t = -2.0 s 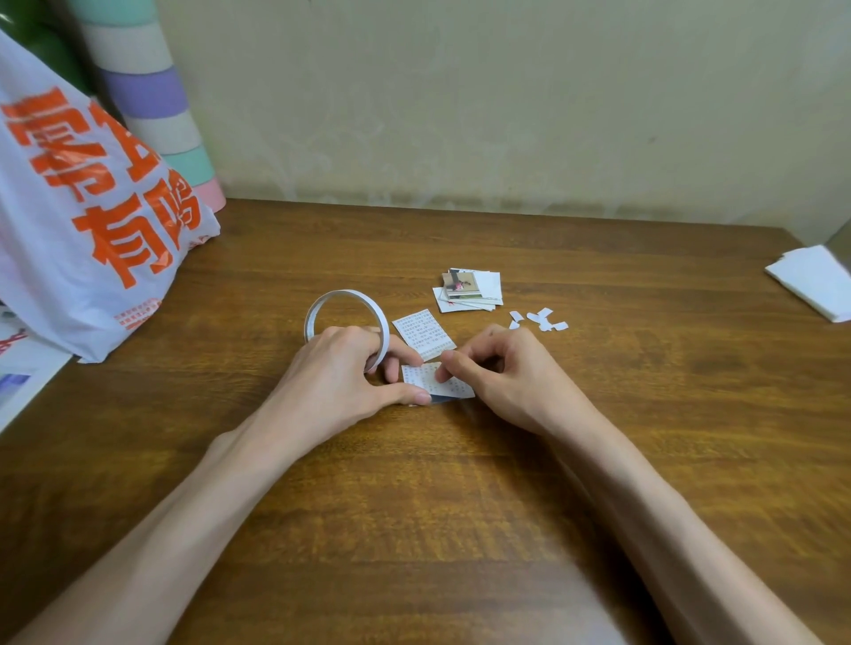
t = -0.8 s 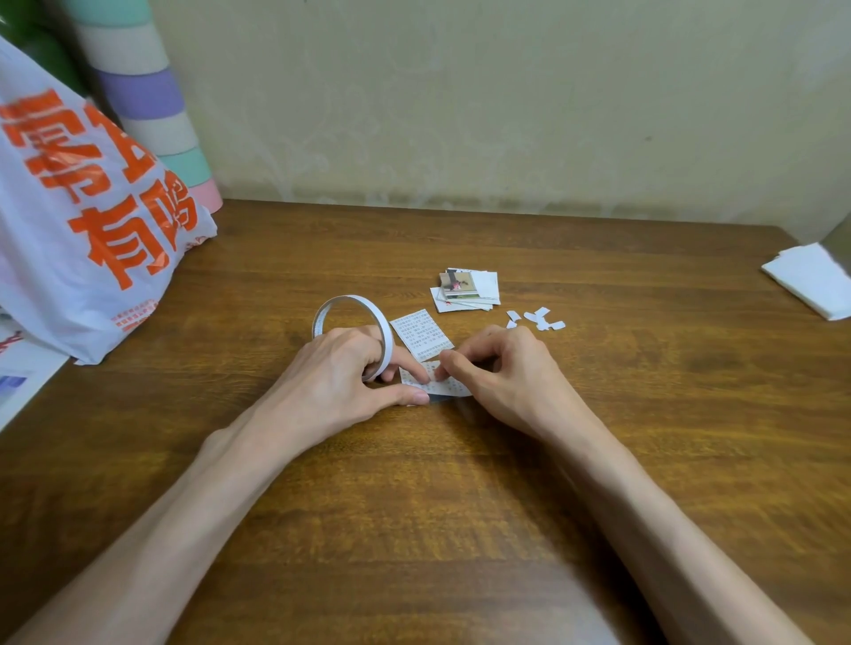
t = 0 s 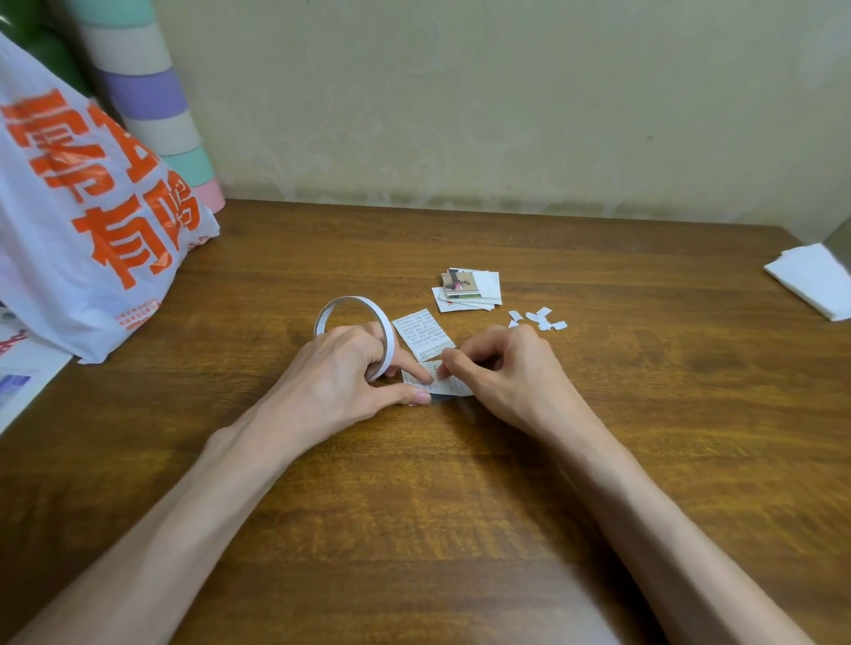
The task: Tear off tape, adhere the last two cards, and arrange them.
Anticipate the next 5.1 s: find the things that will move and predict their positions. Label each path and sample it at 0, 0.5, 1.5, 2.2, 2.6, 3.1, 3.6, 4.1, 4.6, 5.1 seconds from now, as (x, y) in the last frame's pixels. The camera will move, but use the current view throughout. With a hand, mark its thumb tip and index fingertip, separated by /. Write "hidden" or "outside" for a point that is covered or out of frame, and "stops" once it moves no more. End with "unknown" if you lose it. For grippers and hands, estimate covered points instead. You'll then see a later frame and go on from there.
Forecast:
left hand: (430, 394)/(433, 375) (431, 392)/(437, 371) (434, 395)/(418, 366) (432, 395)/(434, 372) (432, 389)/(440, 364) (431, 392)/(437, 369) (432, 391)/(441, 367) (432, 392)/(418, 362) stops
right hand: (446, 349)/(444, 379) (452, 350)/(454, 379) (453, 343)/(447, 368) (448, 350)/(448, 381) (447, 352)/(444, 377) (472, 341)/(476, 370) (435, 358)/(441, 352) (439, 354)/(441, 339) (427, 363)/(441, 327) (448, 337)/(457, 322)

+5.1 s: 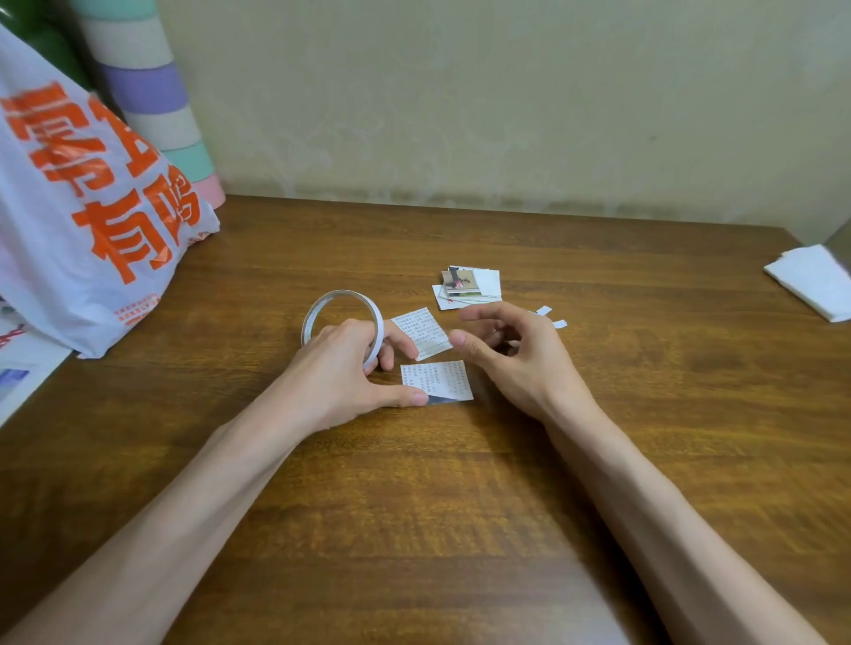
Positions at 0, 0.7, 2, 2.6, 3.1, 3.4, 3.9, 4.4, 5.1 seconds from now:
white tape roll: (343, 330) (343, 331) (320, 282) (324, 292) (349, 302) (357, 310) (357, 307) (331, 320) (326, 331)
white printed text card: (422, 332) (422, 332) (429, 339) (436, 322) (422, 332) (425, 343) (443, 341) (444, 372) (439, 386)
left hand: (431, 393)/(417, 355) (429, 396)/(417, 365) (368, 291)/(385, 309) (373, 298)/(389, 309) (406, 323)/(397, 302) (413, 331)/(401, 323) (385, 293)/(401, 318) (395, 318)/(421, 330) (404, 394)/(408, 358)
right hand: (448, 335)/(457, 319) (450, 328)/(447, 326) (444, 331)/(447, 324) (450, 315)/(450, 307) (437, 323)/(442, 316) (441, 325)/(444, 337) (464, 328)/(463, 340) (451, 349)/(453, 354) (444, 360)/(446, 364)

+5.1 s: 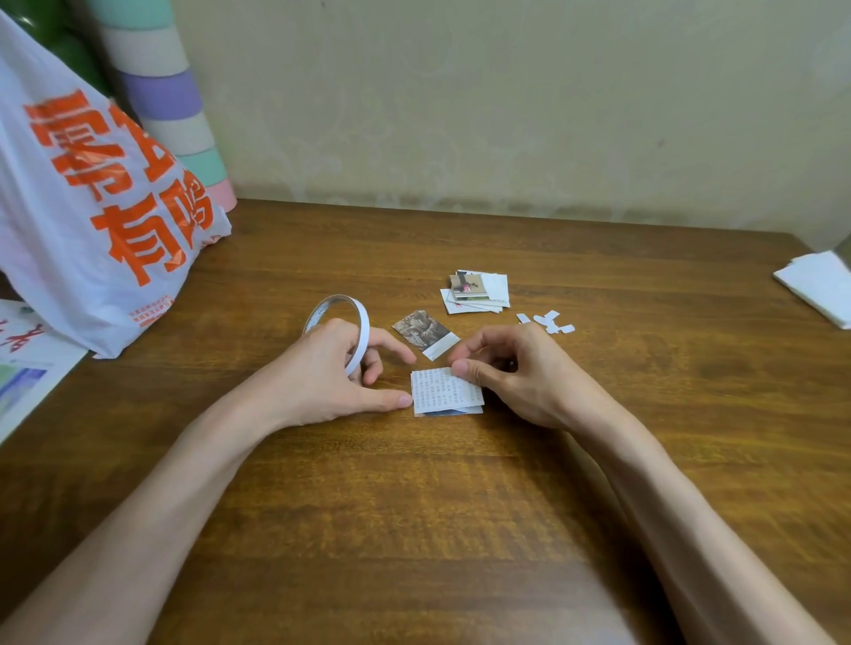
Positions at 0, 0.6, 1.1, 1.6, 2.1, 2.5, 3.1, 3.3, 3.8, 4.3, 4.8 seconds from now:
white tape roll: (336, 334) (338, 335) (340, 334) (343, 335) (343, 335) (341, 334) (337, 330) (346, 322) (364, 320) stops
white printed text card: (447, 390) (447, 391) (446, 394) (446, 394) (445, 391) (447, 394) (434, 368) (430, 348) (440, 338) (446, 337) (445, 334)
left hand: (413, 397)/(417, 361) (407, 384)/(413, 365) (427, 390)/(411, 368) (426, 394)/(414, 375) (429, 392)/(418, 374) (428, 394)/(421, 369) (431, 359)/(417, 355) (424, 338)/(423, 347) (430, 323)/(429, 340) (439, 328)/(439, 330) (438, 325)/(440, 325)
right hand: (452, 364)/(454, 367) (452, 365)/(454, 369) (451, 367)/(453, 371) (444, 372)/(453, 376) (422, 385)/(452, 365) (471, 375)/(458, 355) (437, 374)/(443, 361) (432, 355)/(445, 304) (450, 330)/(444, 341) (455, 328)/(453, 341) (455, 325)/(447, 332)

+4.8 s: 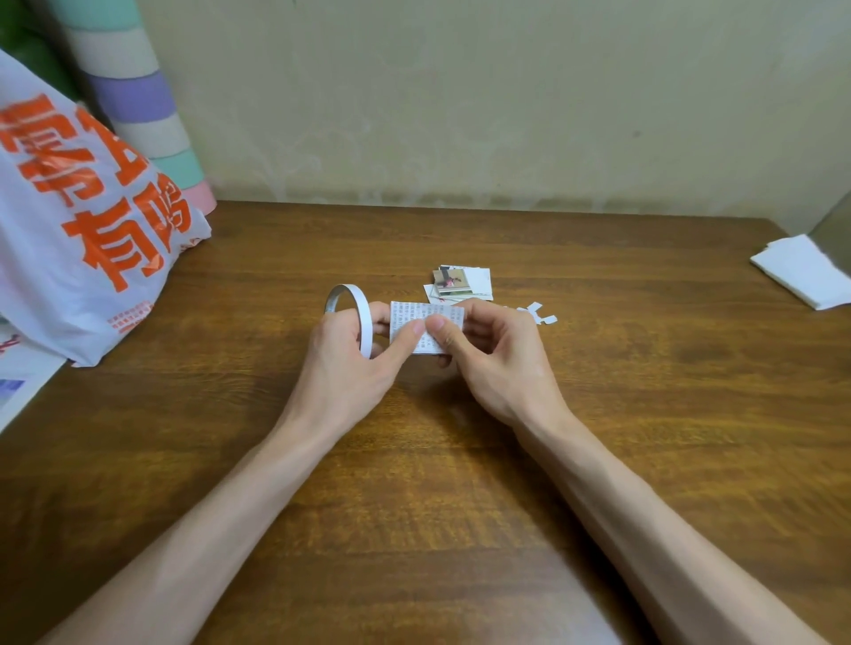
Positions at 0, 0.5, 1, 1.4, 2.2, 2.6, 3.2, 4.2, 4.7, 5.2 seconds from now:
white tape roll: (348, 321) (345, 317) (350, 321) (346, 323) (335, 316) (349, 300) (381, 292) (384, 304) (390, 299) (402, 309)
white printed text card: (427, 328) (423, 321) (419, 328) (417, 326) (427, 315) (444, 283) (433, 292) stops
left hand: (419, 320)/(422, 320) (411, 317)/(413, 322) (412, 317)/(411, 336) (412, 317)/(408, 339) (386, 303)/(395, 308) (397, 307)/(414, 354) (406, 314)/(394, 358) (412, 324)/(405, 370) (400, 313)/(404, 331) (411, 335)/(434, 337)
right hand: (436, 320)/(429, 327) (431, 319)/(427, 318) (429, 320)/(430, 333) (435, 314)/(445, 340) (450, 312)/(453, 310) (464, 271)/(474, 266) (423, 299)/(419, 271) (435, 320)/(422, 283) (434, 323)/(415, 297) (426, 318)/(443, 289)

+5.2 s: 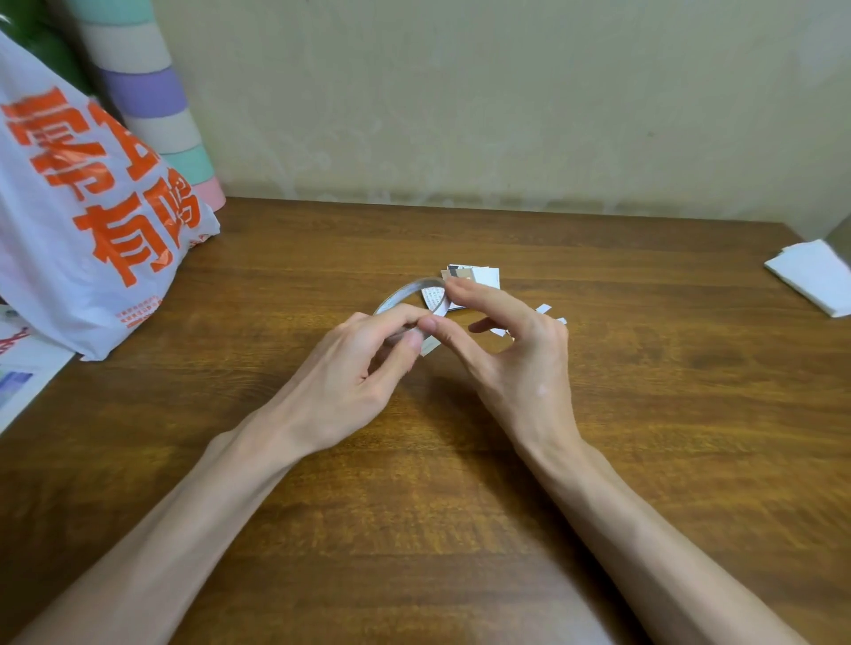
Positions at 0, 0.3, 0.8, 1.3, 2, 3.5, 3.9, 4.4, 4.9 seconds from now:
white tape roll: (411, 309) (413, 311) (391, 319) (398, 319) (390, 306) (349, 311) (341, 305) (311, 292) (338, 307)
small piece of white tape: hidden hidden hidden hidden hidden (444, 303) (433, 326) (404, 306) (420, 315)
left hand: (419, 335)/(442, 338) (414, 327)/(439, 332) (400, 313)/(403, 331) (412, 320)/(418, 333) (402, 317)/(409, 330) (417, 320)/(426, 314) (429, 319)/(427, 313) (402, 302)/(392, 309) (410, 316)/(415, 318)
right hand: (434, 318)/(453, 289) (432, 317)/(446, 288) (433, 329)/(425, 313) (424, 330)/(426, 327) (416, 330)/(421, 300) (441, 319)/(443, 308) (429, 334)/(429, 330) (417, 346)/(410, 292) (434, 328)/(443, 332)

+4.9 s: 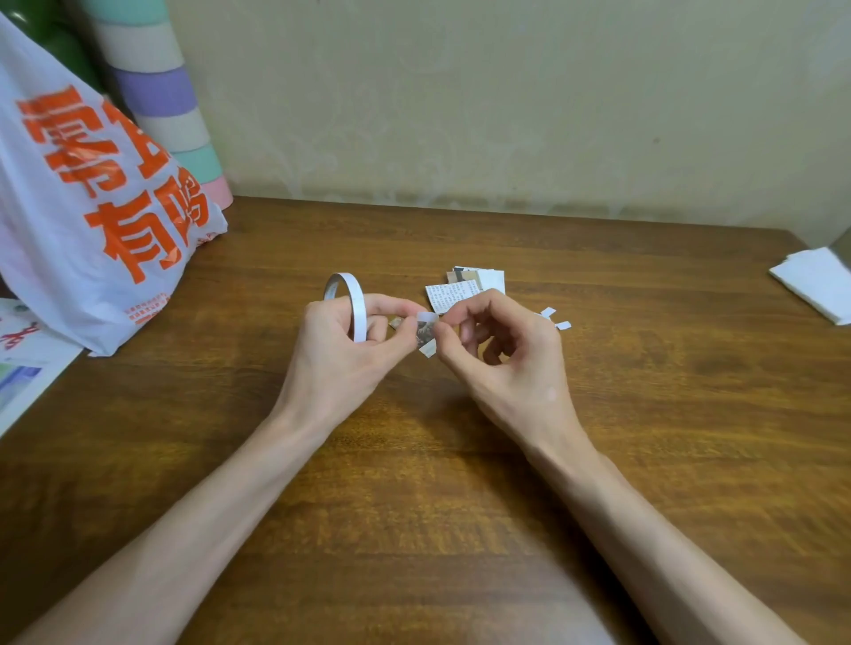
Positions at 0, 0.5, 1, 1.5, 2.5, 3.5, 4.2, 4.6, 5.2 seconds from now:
white tape roll: (346, 307) (362, 314) (362, 314) (361, 314) (351, 310) (359, 313) (365, 314) stops
left hand: (417, 317)/(422, 319) (411, 333)/(440, 319) (417, 330)/(439, 320) (416, 329)/(435, 318) (429, 322)/(431, 319) (408, 330)/(436, 316) stops

